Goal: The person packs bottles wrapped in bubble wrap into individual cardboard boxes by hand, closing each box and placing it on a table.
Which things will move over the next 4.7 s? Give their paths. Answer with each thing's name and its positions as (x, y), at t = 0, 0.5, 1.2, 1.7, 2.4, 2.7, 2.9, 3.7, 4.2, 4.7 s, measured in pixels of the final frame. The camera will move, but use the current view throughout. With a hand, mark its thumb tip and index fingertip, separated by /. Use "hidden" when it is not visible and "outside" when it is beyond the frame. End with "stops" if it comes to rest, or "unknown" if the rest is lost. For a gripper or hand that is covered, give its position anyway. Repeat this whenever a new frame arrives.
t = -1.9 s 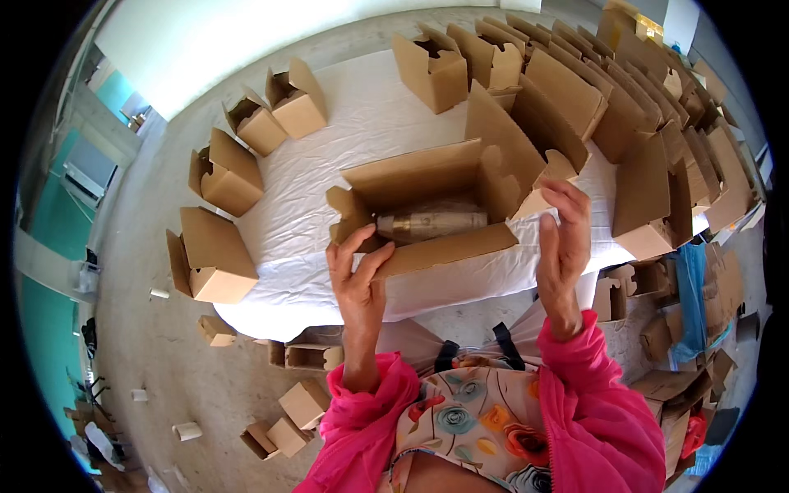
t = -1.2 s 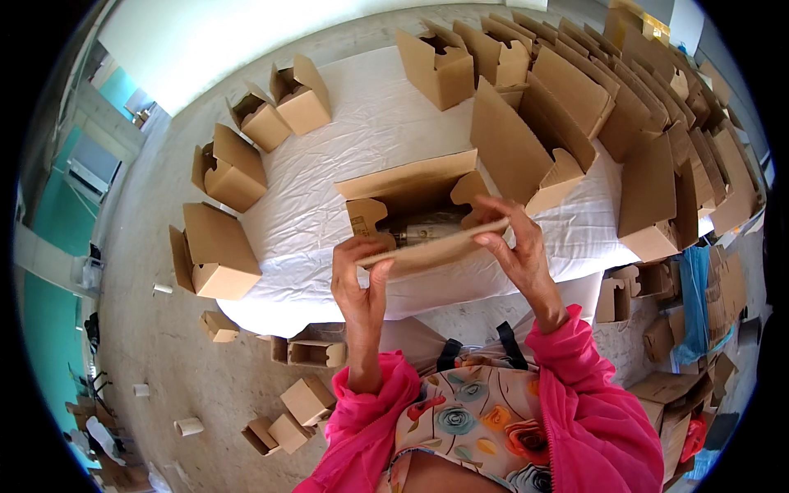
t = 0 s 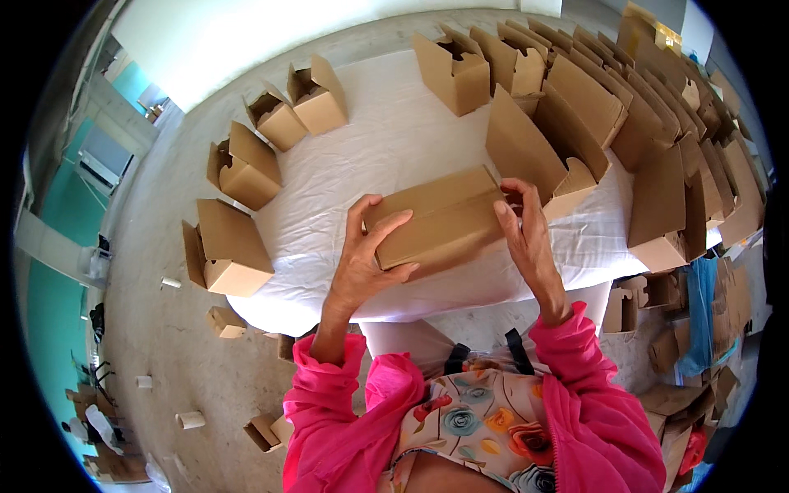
brown cardboard box: (438, 222) (290, 166) stops
brown cardboard box: (545, 150) (545, 150) (458, 213) (450, 208) (450, 213) (453, 207) (456, 212) (448, 195) (435, 195) (442, 200)
brown cardboard box: (452, 73) (452, 73) (452, 73) (452, 73) (452, 73) (452, 73) (452, 73) (455, 71) (514, 101) (556, 142)
left hand: (410, 264)/(408, 216) (298, 185)/(264, 171) (424, 218)/(430, 220) (419, 234)/(429, 223) (405, 249)/(407, 209) (406, 246)/(398, 202) (414, 260)/(394, 205) (415, 257)/(409, 232) (407, 259)/(398, 234) (410, 257)/(406, 237)
right hand: (497, 205)/(507, 185) (547, 229)/(551, 204) (519, 236)/(517, 229) (495, 230)/(482, 188) (488, 229)/(490, 220) (520, 215)/(531, 195) (530, 238)/(527, 180) (445, 74)/(451, 45) (534, 155)/(534, 140) (560, 160)/(554, 153)

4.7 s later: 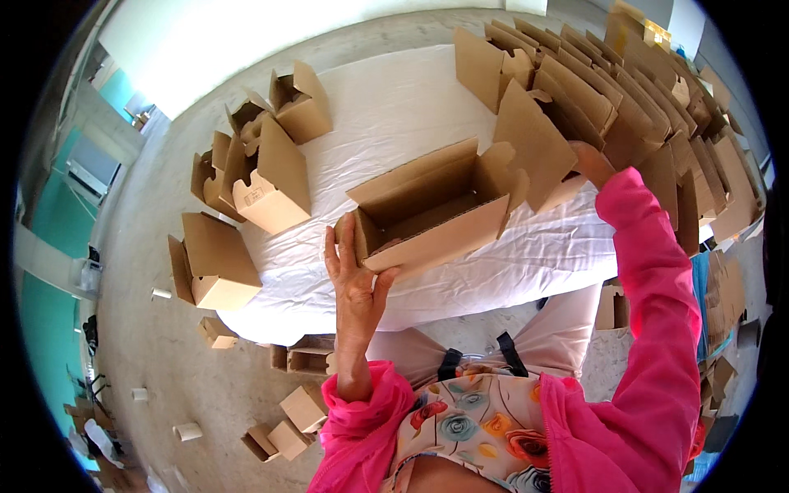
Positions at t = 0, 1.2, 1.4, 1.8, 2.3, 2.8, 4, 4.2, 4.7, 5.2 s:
brown cardboard box: (429, 210) (440, 215) (440, 215) (440, 215) (440, 215) (440, 215) (440, 215) (445, 205) (442, 207) (440, 215)
brown cardboard box: (545, 145) (575, 122) (574, 132) (571, 161) (548, 148) (561, 142) stops
plastic-wrapped bottle: hidden hidden hidden hidden (605, 153) (560, 100) (433, 209) (432, 207) hidden hidden
left hand: (399, 268)/(394, 248) (389, 259)/(370, 239) (552, 310)/(565, 269) (594, 233)/(601, 210) (580, 186)/(590, 168) (422, 255)/(409, 213) (410, 268)/(366, 237) (404, 256)/(361, 225) (397, 239)/(378, 224) (391, 223)/(374, 179)
right hand: (549, 163)/(543, 155) (588, 155)/(581, 132) (580, 170)/(571, 145) (563, 194)/(554, 169) (634, 154)/(609, 154) (555, 167)/(524, 103) (544, 246)/(551, 202) (509, 232)/(522, 188) (495, 215)/(504, 190) (491, 201)/(496, 160)

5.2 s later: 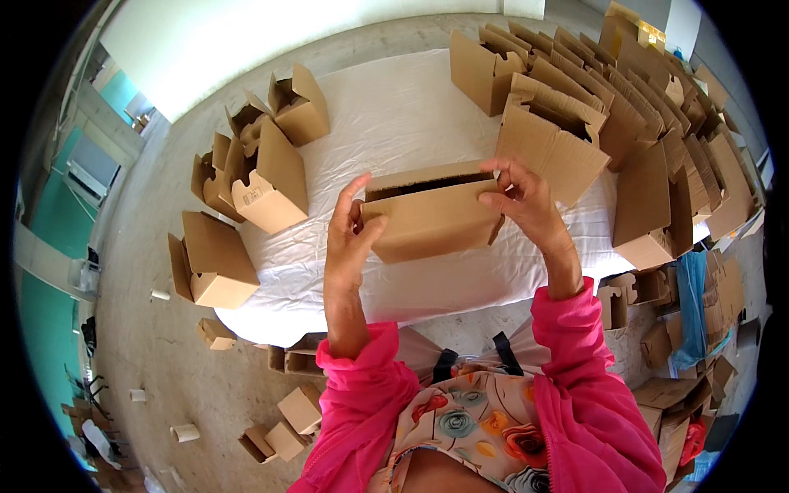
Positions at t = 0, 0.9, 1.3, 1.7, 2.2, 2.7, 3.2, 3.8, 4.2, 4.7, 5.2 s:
brown cardboard box: (432, 212) (382, 164) (316, 140) (334, 143) stops
brown cardboard box: (551, 141) (551, 141) (551, 141) (549, 139) (454, 197) (458, 205) (456, 204) (456, 201) (456, 205) (457, 204) (463, 207)
brown cardboard box: (485, 71) (485, 71) (485, 71) (485, 71) (485, 71) (485, 71) (486, 74) (486, 71) (499, 78) (491, 67) (491, 77)
left hand: (385, 221)/(368, 179) (338, 217)/(331, 201) (355, 219)/(349, 202) (368, 220)/(367, 204) (452, 247)/(449, 200) (433, 263)/(410, 250) (423, 261)/(417, 246) (423, 257)/(413, 248) (429, 268)/(419, 254) (429, 267)/(419, 255) (417, 254)/(411, 227)
right hand: (482, 199)/(487, 158) (425, 179)/(427, 132) (332, 164)/(359, 117) (563, 156)/(571, 125) (504, 221)/(510, 215) (530, 194)/(540, 199) (487, 65)/(497, 56) (501, 52)/(495, 48) (494, 80)/(493, 77) (488, 77)/(487, 74) (497, 63)/(482, 65)

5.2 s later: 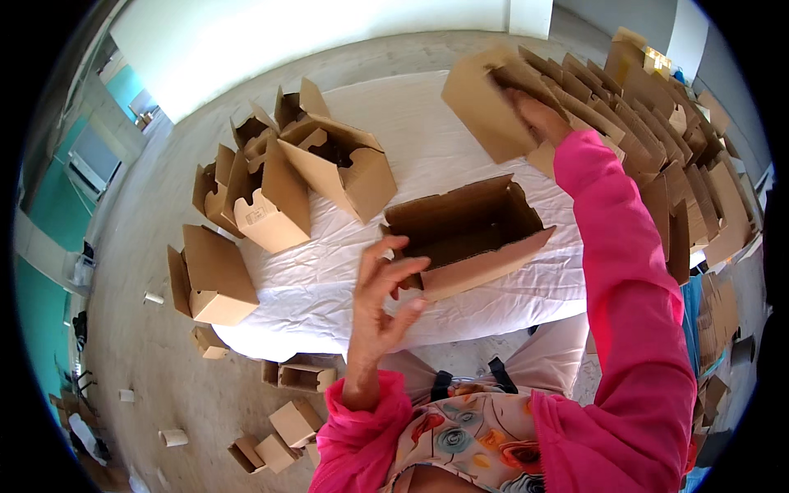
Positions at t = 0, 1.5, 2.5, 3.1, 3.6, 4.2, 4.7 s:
brown cardboard box: (466, 237) (466, 237) (435, 259) (430, 258) (433, 260) stops
brown cardboard box: (499, 105) (490, 164) stops
plastic-wrapped bottle: hidden (549, 147) (418, 263) (413, 253) (416, 242) (418, 247) hidden
left hand: (421, 290)/(416, 263) (409, 206)/(404, 181) (365, 277)/(368, 258) (388, 268)/(391, 271) (407, 259)/(411, 252) (405, 266)/(397, 260) (407, 270)/(397, 256)
right hand: (507, 92)/(492, 92) (539, 193)/(514, 133) (501, 278)/(508, 230) (490, 265)/(491, 242) (478, 241)/(475, 203) (474, 240)/(474, 220) (474, 251)/(474, 229)

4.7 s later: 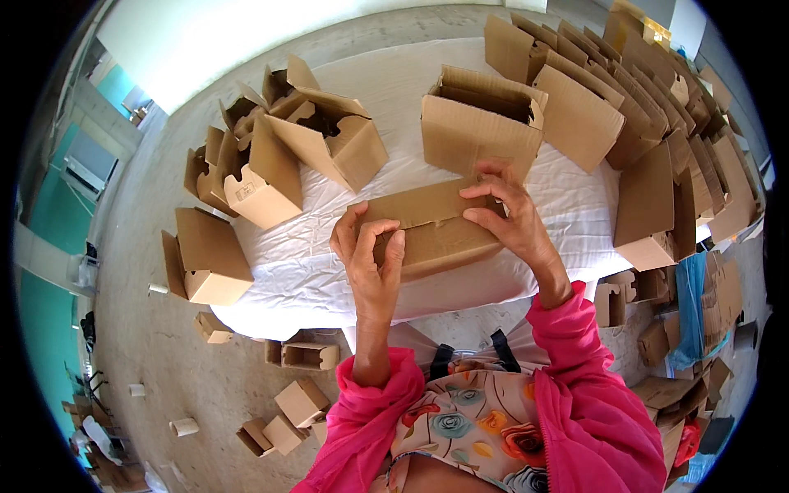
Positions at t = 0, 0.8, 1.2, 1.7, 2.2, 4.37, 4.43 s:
brown cardboard box: (429, 228) (335, 265) (261, 275) stops
brown cardboard box: (482, 123) (482, 123) (482, 123) (482, 131) (461, 216) stops
brown cardboard box: (579, 113) (579, 113) (579, 113) (579, 113) (579, 113) (525, 98) (526, 98)
left hand: (399, 237)/(388, 223) (340, 326)/(300, 302) (279, 311)/(240, 313) (295, 308)/(240, 322) (438, 261)/(427, 237) (466, 126)/(469, 39) (472, 128)/(478, 34)
right hand: (468, 215)/(467, 192) (496, 215)/(473, 199) (527, 194)/(527, 170) (519, 160)/(521, 141) (525, 235)/(507, 218) (557, 130)/(541, 100) (555, 132)/(539, 100)

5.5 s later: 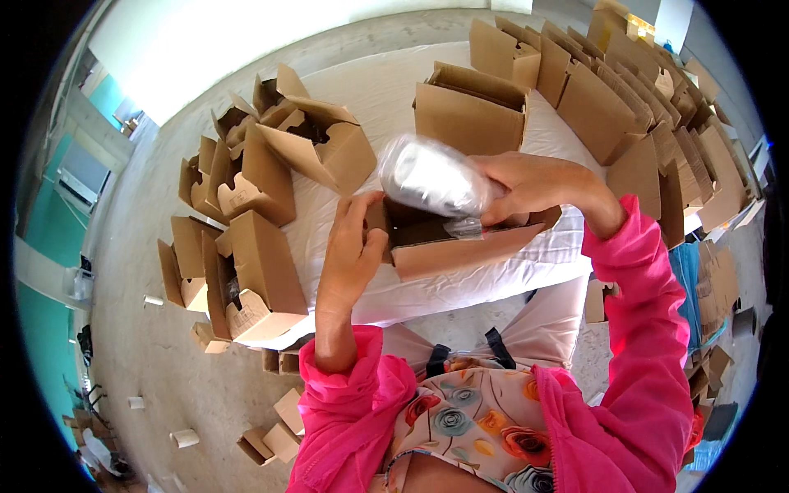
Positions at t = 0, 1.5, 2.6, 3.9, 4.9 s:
brown cardboard box: (462, 240) (455, 228) (346, 238) (313, 227) (313, 227)
brown cardboard box: (471, 113) (471, 113) (471, 113) (483, 196) (483, 196)
brown cardboard box: (644, 181) (644, 181) (644, 181) (642, 199) (628, 195)
left hand: (375, 234)/(378, 199) (402, 239)/(393, 200) (358, 304)/(311, 284) (462, 254)/(448, 234) (459, 248)/(454, 230)
right hand: (485, 223)/(459, 185) (507, 214)/(507, 180) (496, 213)/(516, 154) (673, 176)/(672, 170) (629, 161)/(623, 130)

